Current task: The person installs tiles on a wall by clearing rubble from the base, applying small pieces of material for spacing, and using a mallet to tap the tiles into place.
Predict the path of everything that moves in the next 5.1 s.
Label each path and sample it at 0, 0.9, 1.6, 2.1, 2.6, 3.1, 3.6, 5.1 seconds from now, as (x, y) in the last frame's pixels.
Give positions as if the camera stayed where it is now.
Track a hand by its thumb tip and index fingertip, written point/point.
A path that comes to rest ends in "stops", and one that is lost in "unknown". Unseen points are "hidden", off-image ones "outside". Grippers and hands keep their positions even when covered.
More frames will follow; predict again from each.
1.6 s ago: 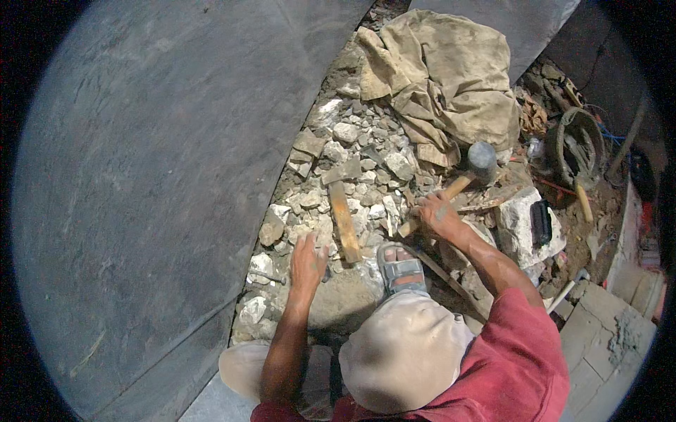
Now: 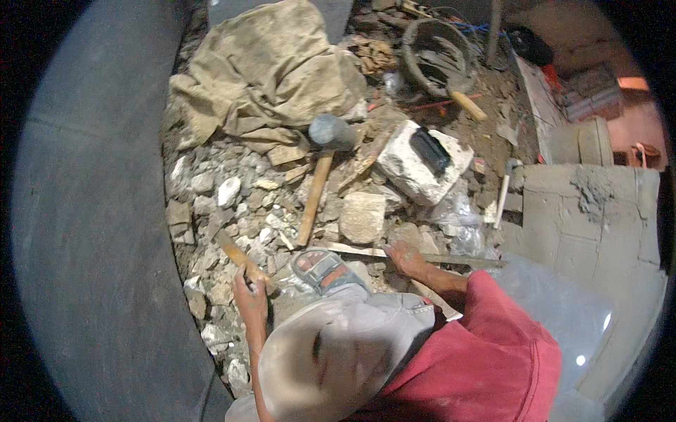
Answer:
crumpled beige cloth: (264, 76) (264, 76) (264, 76) (264, 76) (264, 76) (264, 76) (262, 73) (297, 20)
rounded grey-brown stone: (405, 234) (405, 234) (405, 234) (403, 237) (427, 234) (414, 239) hidden hidden
left hand: (258, 279)/(243, 268) (255, 280)/(237, 269) (248, 281)/(234, 272) (251, 280)/(236, 270) (252, 283)/(237, 274) (249, 284)/(235, 276) (254, 283)/(241, 278) (236, 331)/(219, 318)
right hand: (389, 259)/(387, 246) (474, 219)/(476, 214) (469, 218)/(468, 211) (413, 246)/(416, 227) (430, 245)/(440, 226) (412, 240)/(414, 234) (319, 92)/(335, 54) outside

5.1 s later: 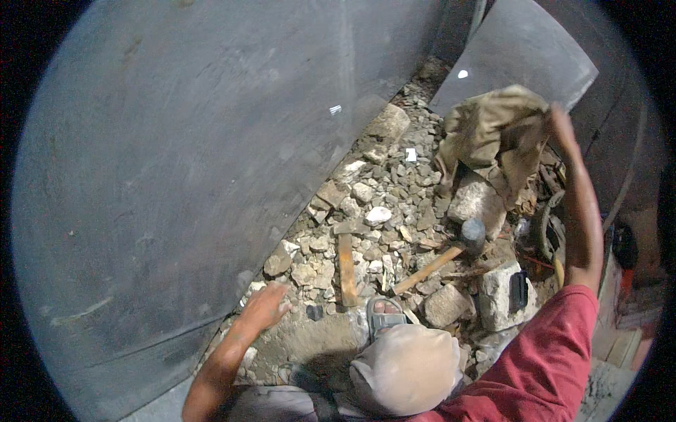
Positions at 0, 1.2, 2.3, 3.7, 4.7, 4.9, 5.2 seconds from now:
crumpled beige cloth: (496, 135) (476, 146) stops
orange terracotta shard: hidden hidden (235, 379) (349, 167) (384, 166) (398, 179) hidden
left hand: (292, 306)/(287, 286) (240, 379)/(230, 370) (232, 386)/(222, 386) (336, 332)/(334, 306) (319, 345)/(326, 324) (264, 387)/(262, 383) (235, 380)/(233, 381)
right hand: (552, 112)/(555, 107) (404, 196)/(399, 197) (404, 238)/(397, 226) (359, 165)/(362, 158) (394, 170)/(395, 169) (410, 183)/(411, 168) (431, 186)/(430, 177)

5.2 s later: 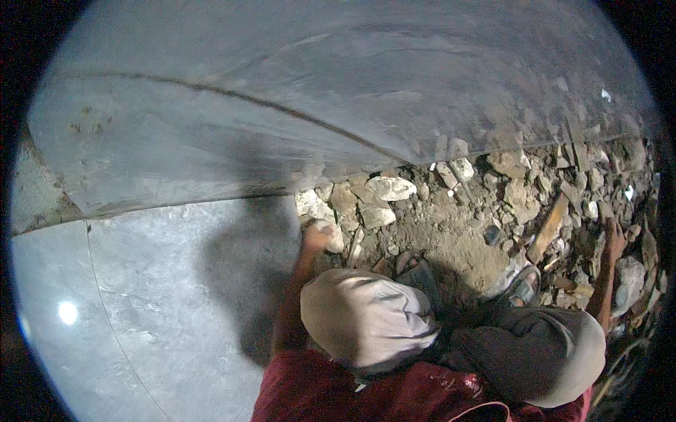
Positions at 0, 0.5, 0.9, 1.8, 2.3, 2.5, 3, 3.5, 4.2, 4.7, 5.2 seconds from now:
orange terracotta shard: hidden hidden hidden (597, 213) (597, 213) (597, 213) (597, 213) (597, 211) (585, 203) (574, 196) (534, 194)
pointed white tile shard: (355, 247) (355, 247) (419, 234) (569, 196) (611, 157) (608, 152) (612, 154) (623, 160) stops
left hand: (336, 229)/(329, 227) (349, 216)/(346, 217) (375, 217)/(362, 201) (571, 188)/(566, 184) (533, 252)/(540, 227) (533, 252)/(539, 228) (532, 254)/(534, 228) (537, 248)/(540, 223) (559, 208)/(556, 188) (576, 174)/(575, 178) (541, 187)/(537, 182)
right hand: (611, 225)/(615, 218) (613, 222)/(613, 219) (608, 226)/(612, 218) (583, 205)/(594, 176) (600, 155)/(605, 158) (594, 151)/(600, 157) (592, 156)/(598, 157) (601, 213)/(605, 211) (601, 165)/(601, 150) (585, 203)/(597, 191) (579, 270)/(581, 264)

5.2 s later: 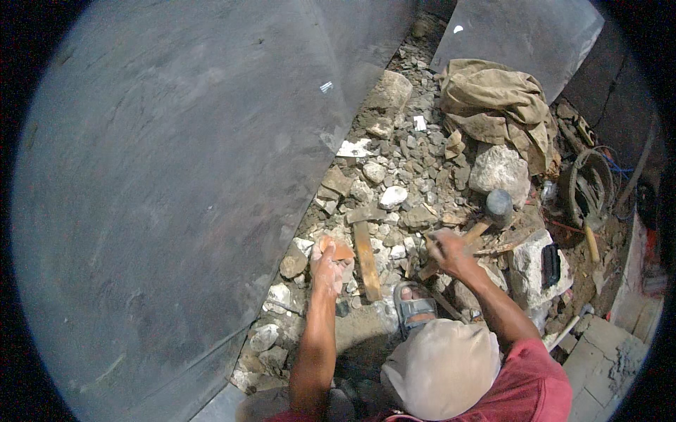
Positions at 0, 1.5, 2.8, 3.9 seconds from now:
metal hammer with flat wooden handle: (364, 253) (381, 160) (363, 156) (393, 147)
orange terracotta shard: (338, 249) (338, 263) (323, 238) (337, 251)
left hand: (333, 244)/(332, 239) (337, 261)/(333, 252) (320, 244)/(314, 235) (334, 251)/(330, 243)
right hand: (432, 245)/(433, 236) (373, 169)/(373, 174) (344, 160)/(334, 170) (392, 161)/(398, 161)

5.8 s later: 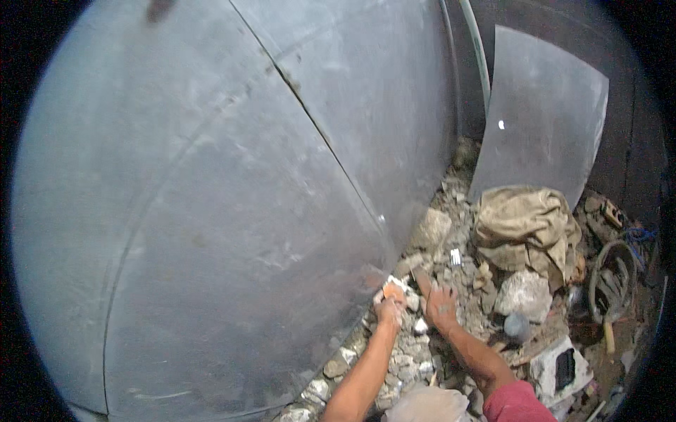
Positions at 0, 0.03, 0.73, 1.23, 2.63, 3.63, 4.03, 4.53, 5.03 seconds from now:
metal hammer with flat wooden handle: (421, 280) (424, 280) (415, 283) (435, 282) (456, 302) (456, 302) (456, 302) (456, 302) (454, 282)
orange terracotta shard: (393, 292) (396, 295) (401, 317) (393, 349) (407, 360) stops
left hand: (394, 296)/(389, 291) (392, 297)/(388, 291) (395, 319)/(395, 308) (387, 352)/(386, 341) (377, 325)/(377, 312) (377, 340)/(376, 321) (370, 368)/(369, 350) (344, 385)/(344, 369) outside
right hand: (423, 299)/(434, 286) (422, 300)/(432, 287) (419, 302)/(429, 283) (437, 301)/(444, 286) (411, 355)/(416, 344) (409, 357)/(412, 343) (463, 338)/(468, 327) (474, 345)/(490, 336) (458, 297)/(464, 283)

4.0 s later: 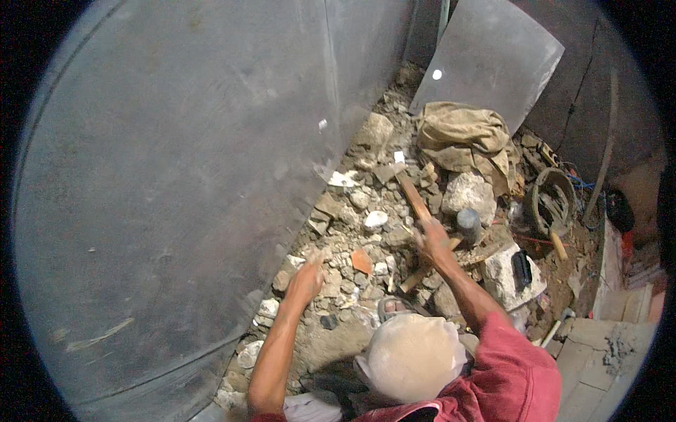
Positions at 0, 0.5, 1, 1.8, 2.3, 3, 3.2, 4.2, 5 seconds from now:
rubber mallet with wooden handle: (455, 241) (455, 241) (455, 241) (455, 241) (455, 241) (419, 204) (419, 203) (418, 227) (427, 200)
metal hammer with flat wooden handle: (411, 194) (411, 194) (403, 182) (395, 214) (401, 217) stops
left hand: (323, 271)/(320, 251) (304, 288)/(301, 269) (125, 403)/(95, 393) unknown
right hand: (416, 236)/(420, 224) (427, 244)/(441, 237) (404, 200)/(409, 186) (405, 183)/(403, 194) (435, 243)/(442, 238) (453, 201)/(465, 190) (466, 192)/(475, 185) (457, 231)/(449, 230) (454, 206)/(451, 204)

